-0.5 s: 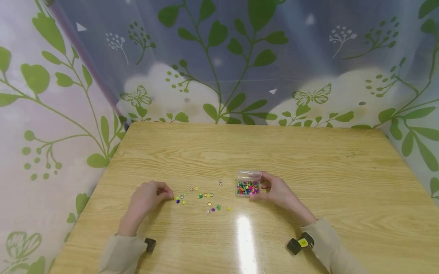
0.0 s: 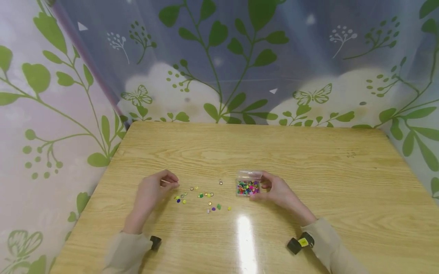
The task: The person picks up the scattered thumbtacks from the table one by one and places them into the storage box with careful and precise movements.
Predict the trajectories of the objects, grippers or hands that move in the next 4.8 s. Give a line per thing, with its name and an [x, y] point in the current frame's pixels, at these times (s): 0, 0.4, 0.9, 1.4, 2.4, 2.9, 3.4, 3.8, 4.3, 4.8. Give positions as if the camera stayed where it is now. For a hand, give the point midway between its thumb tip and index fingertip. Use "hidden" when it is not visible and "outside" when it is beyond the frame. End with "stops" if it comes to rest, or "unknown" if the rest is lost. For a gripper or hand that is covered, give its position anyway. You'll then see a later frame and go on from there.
small thumbtack: [178, 184] [204, 179] [235, 176] [245, 179] hidden hidden hidden hidden hidden hidden
yellow thumbtack: [176, 198] [176, 198] [176, 198] [176, 198] [176, 198] [175, 198] [175, 186] [193, 183] [233, 181] [253, 181]
left hand: [180, 181] [205, 177] [234, 174] [244, 179] [183, 182] [177, 194] [178, 184] [194, 181] [232, 180] [251, 180]

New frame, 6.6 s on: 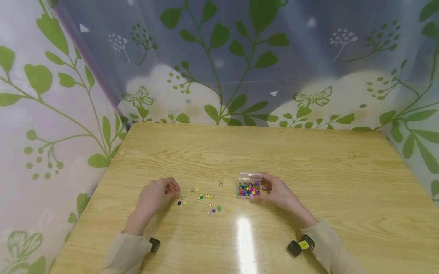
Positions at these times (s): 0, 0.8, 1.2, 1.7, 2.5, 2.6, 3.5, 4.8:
yellow-rimmed metal thumbtack: [178, 193] [217, 185] [241, 183] hidden hidden hidden hidden hidden
blue thumbtack: [179, 203] [179, 203] [179, 203] [179, 203] [179, 203] [179, 203] [179, 199] [244, 184]
left hand: [181, 190] [216, 184] [239, 183] [256, 185] [205, 175] [197, 178] [181, 193] [244, 182]

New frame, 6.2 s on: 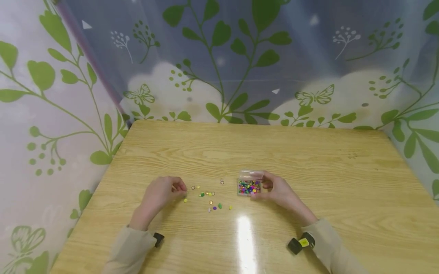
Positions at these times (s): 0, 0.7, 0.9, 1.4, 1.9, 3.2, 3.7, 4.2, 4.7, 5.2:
silver thumbtack: [185, 193] [184, 186] [192, 184] [226, 182] [255, 184] hidden hidden hidden hidden hidden
yellow thumbtack: [185, 200] [185, 200] [185, 200] [185, 200] [185, 200] [185, 200] [186, 200] [197, 187] [226, 185] [246, 187]
left hand: [187, 190] [185, 184] [193, 182] [226, 181] [254, 183] [193, 188] [188, 195] [197, 187] [225, 183] [244, 184]

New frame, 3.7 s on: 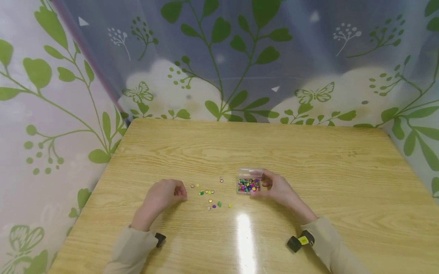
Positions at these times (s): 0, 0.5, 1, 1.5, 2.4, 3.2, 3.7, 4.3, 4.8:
yellow thumbtack: [185, 199] [196, 185] [225, 183] [245, 185] hidden hidden hidden hidden hidden
green-rimmed metal thumbtack: [186, 191] [186, 191] [186, 191] [186, 191] hidden [194, 181] [222, 180] [248, 181] hidden
left hand: [187, 194] [197, 185] [224, 181] [243, 183] [192, 184] [195, 181] [220, 179] [246, 180] [225, 172]

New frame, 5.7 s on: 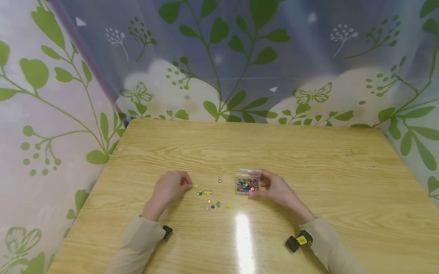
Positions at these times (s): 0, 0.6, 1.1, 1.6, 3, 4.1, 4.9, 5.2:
dark-rimmed silver thumbtack: [191, 185] [205, 179] [234, 179] [243, 176] hidden hidden hidden hidden
yellow thumbtack: [196, 186] [196, 186] [196, 186] [196, 186] [195, 178] [243, 181] hidden hidden
left hand: [193, 183] [206, 177] [234, 180] [242, 175] [197, 175] [243, 179] [213, 176] [204, 186]

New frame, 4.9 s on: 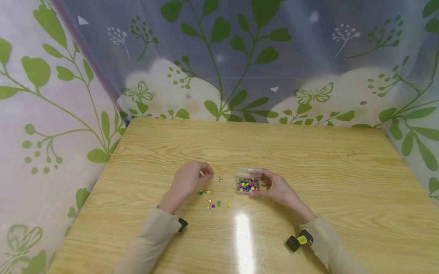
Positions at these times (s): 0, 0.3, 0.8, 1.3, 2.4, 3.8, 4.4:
green thumbtack: [201, 193] [201, 193] [202, 192] [202, 190] [232, 179] hidden hidden
pale metal thumbtack: hidden hidden [200, 193] [200, 193] hidden [199, 194] [201, 182]
left hand: [213, 175] [205, 185] [203, 185] [204, 186] [230, 177] [199, 190] [202, 180]

